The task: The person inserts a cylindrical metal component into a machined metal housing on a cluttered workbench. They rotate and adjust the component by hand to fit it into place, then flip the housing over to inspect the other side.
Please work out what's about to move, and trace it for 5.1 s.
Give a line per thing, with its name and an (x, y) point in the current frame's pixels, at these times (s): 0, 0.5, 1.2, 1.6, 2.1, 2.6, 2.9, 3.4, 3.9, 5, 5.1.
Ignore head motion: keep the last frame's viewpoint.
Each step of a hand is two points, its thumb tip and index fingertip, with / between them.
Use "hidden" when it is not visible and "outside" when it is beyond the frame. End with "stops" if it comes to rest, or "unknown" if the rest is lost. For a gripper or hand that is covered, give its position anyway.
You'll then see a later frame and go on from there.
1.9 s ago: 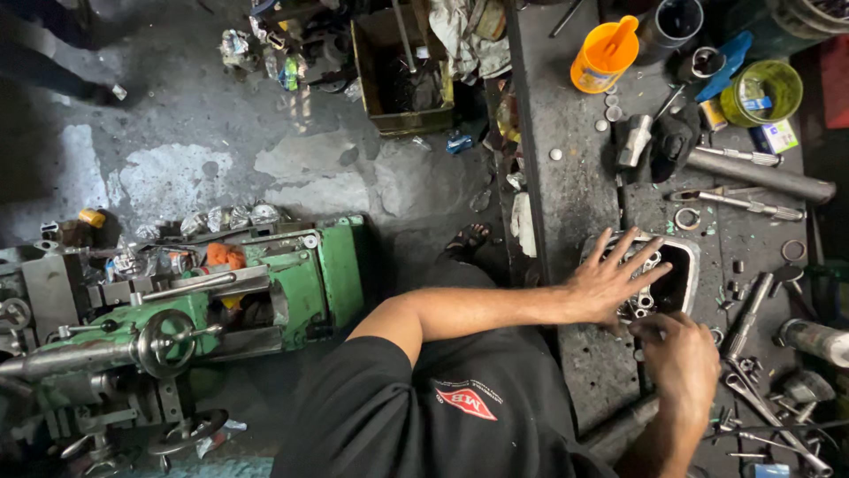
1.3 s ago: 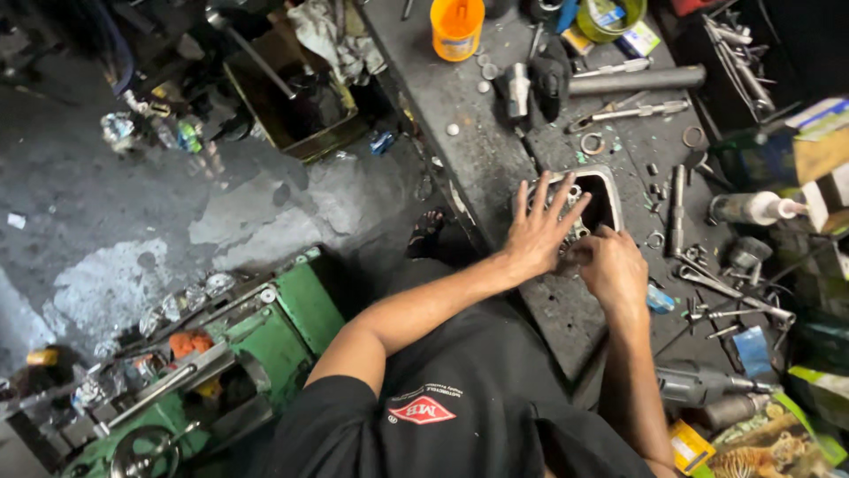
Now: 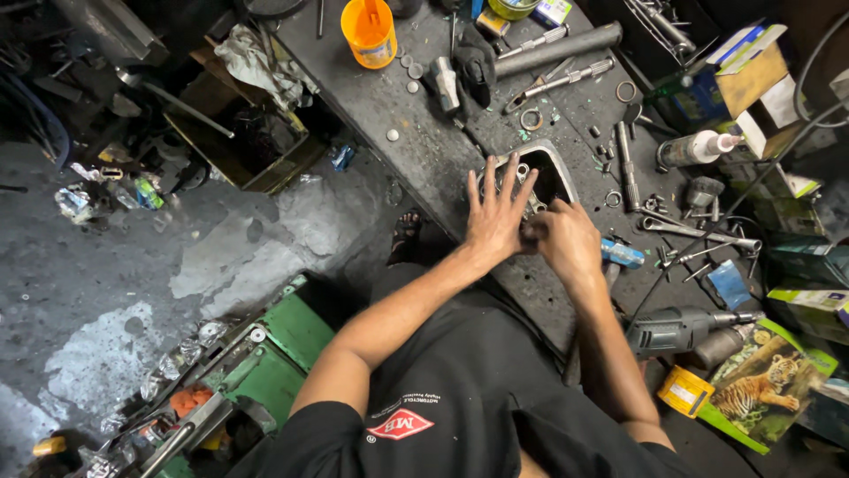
left hand: (534, 246)/(533, 168) (525, 241)/(534, 169) (524, 233)/(535, 165) (525, 242)/(530, 168) (531, 248)/(529, 167) (534, 244)/(534, 168) (523, 226)/(532, 164) (531, 249)/(530, 169) stops

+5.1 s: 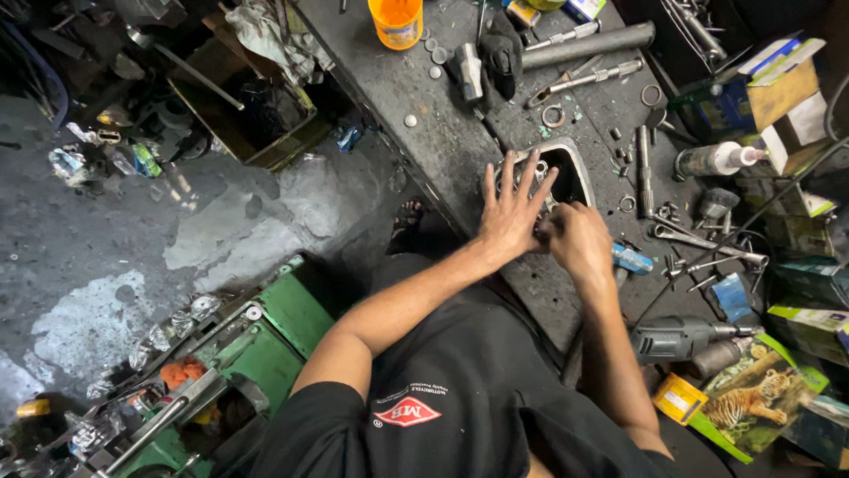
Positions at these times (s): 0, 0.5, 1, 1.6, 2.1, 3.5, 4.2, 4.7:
finned metal cylinder head: (550, 186) (552, 186) (552, 186) (555, 194) (552, 189) (552, 196) (562, 167) (562, 167)
steel engine valve: hidden hidden hidden (555, 246) hidden (636, 279) (576, 271) (597, 203)
dark cloth rag: (503, 56) (503, 56) (503, 56) (503, 56) (503, 56) (503, 56) (524, 68) (589, 211)
left hand: (545, 251)/(551, 167) (538, 231)/(555, 164) (538, 237)/(556, 166) (548, 255)/(557, 173) (541, 253)/(557, 175) (547, 261)/(556, 178) (520, 73)/(509, 65) (578, 184)/(577, 186)
right hand: (553, 229)/(558, 224) (557, 233)/(555, 230) (555, 235)/(557, 231) (558, 244)/(557, 236) (557, 236)/(559, 229) (637, 288)/(634, 279) (589, 291)/(591, 292) (602, 225)/(602, 229)

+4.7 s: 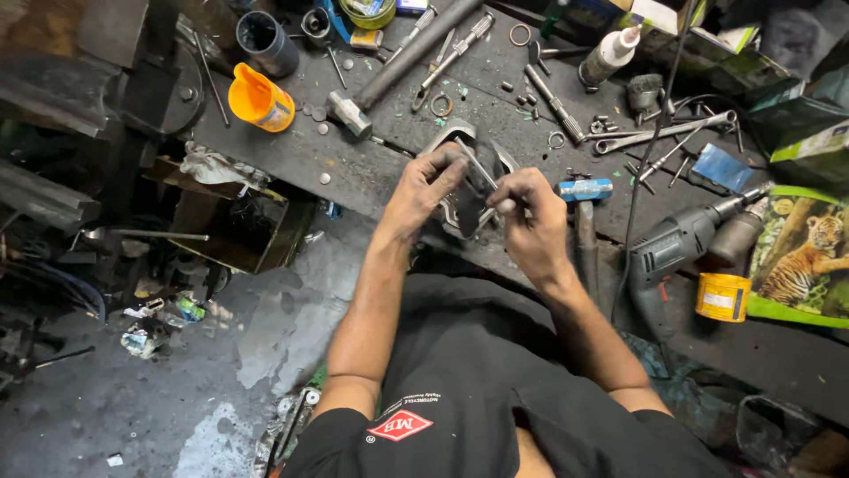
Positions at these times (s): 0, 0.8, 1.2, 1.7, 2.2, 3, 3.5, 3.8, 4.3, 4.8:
steel engine valve: (486, 178) (500, 182) (471, 167) (454, 172) (470, 169) (455, 176) (449, 169) (452, 167) (510, 229) (570, 230)
dark cloth rag: (470, 197) (474, 189) (481, 197) (480, 175) (472, 195) (455, 213) (482, 166) (481, 165) (444, 160) (417, 60)
left hand: (467, 169)/(473, 167) (472, 170)/(484, 155) (480, 189)/(497, 164) (473, 206)/(473, 184) (474, 184)/(485, 170) (471, 201)/(482, 183) (474, 196)/(481, 174) (473, 203)/(479, 181) (408, 150)/(420, 140) (395, 33)/(388, 35)
right hand: (503, 194)/(504, 197) (500, 195)/(501, 196) (501, 196)/(491, 189) (494, 201)/(473, 197) (493, 202)/(479, 195) (490, 203)/(480, 201) (487, 198)/(474, 195) (486, 200)/(488, 198) (521, 260)/(527, 241) (589, 253)/(597, 250)

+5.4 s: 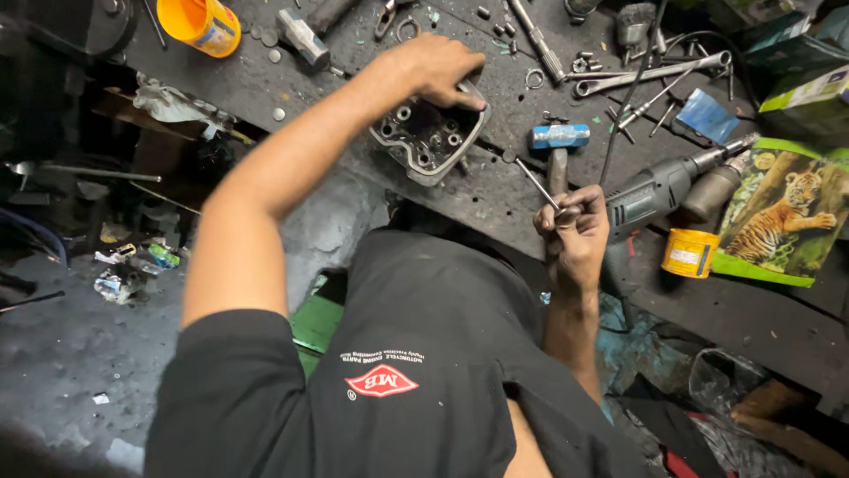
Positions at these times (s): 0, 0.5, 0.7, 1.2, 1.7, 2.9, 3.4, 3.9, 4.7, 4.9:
finned metal cylinder head: (430, 127) (386, 129) (412, 117) (420, 174) (412, 178) (427, 177) (428, 178) (423, 171) stops
steel engine valve: (540, 187) (582, 209) (583, 200) (548, 187) (510, 186) (454, 173) (443, 183) (435, 186) stops
left hand: (478, 111)/(467, 69) (407, 125)/(447, 88) (381, 131)/(447, 80) (375, 197)/(409, 208) (369, 223)/(345, 197) (409, 211)/(403, 191) (426, 214)/(420, 197) (423, 207)/(411, 187) stops
right hand: (569, 208)/(571, 204) (589, 229)/(602, 225) (580, 224)/(599, 219) (547, 212)/(566, 206) (511, 215)/(527, 207) (457, 169)/(473, 164) (435, 189)/(446, 184) (436, 204)/(437, 186) (431, 200)/(435, 189) (431, 197)/(436, 187)

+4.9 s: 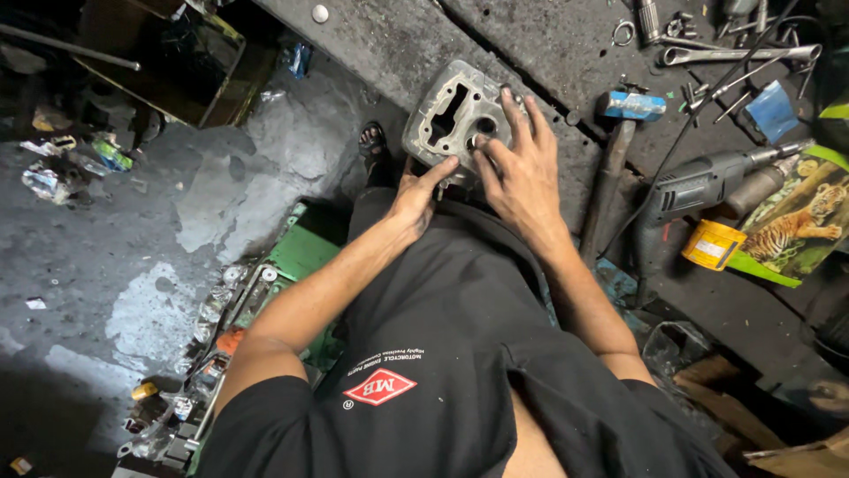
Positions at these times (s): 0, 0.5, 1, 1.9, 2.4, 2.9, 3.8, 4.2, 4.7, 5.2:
finned metal cylinder head: (467, 122) (466, 122) (464, 122) (468, 131) (462, 138) (460, 129) (462, 127) (465, 126) (537, 77) (536, 60)
steel engine valve: (478, 142) (474, 148) (473, 141) (511, 129) (496, 149) (473, 152) hidden hidden hidden hidden
left hand: (453, 163)/(437, 140) (455, 165)/(435, 139) (456, 166)/(432, 139) (457, 173)/(446, 146) (448, 181)/(424, 143) (447, 178)/(428, 147) (447, 172)/(435, 148) (449, 171)/(443, 153) (520, 132)/(539, 47) (498, 101)/(551, 10)
right hand: (472, 159)/(480, 148) (472, 160)/(479, 148) (468, 152)/(472, 127) (534, 123)/(550, 112) (489, 151)/(510, 155) (463, 163)/(480, 158) (461, 167)/(469, 156) (477, 164)/(480, 147) (584, 53)/(565, 27) (581, 35)/(559, 14)

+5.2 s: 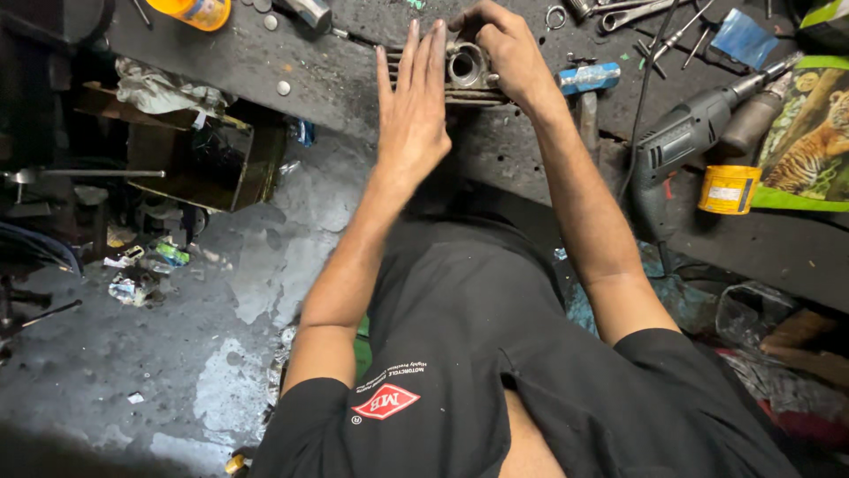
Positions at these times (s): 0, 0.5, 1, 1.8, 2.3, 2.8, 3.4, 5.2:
left hand: (433, 118)/(435, 28) (434, 116)/(427, 21) (437, 120)/(430, 28) (454, 124)/(440, 28) (445, 113)/(433, 34) (447, 124)/(434, 34) (438, 113)/(436, 34) (422, 111)/(431, 28)
right hand: (483, 37)/(459, 28) (480, 31)/(464, 17) (482, 30)/(457, 19) (491, 28)/(473, 17) (486, 32)/(467, 19) (488, 31)/(471, 16) (487, 26)/(473, 15) (486, 21)/(486, 27)

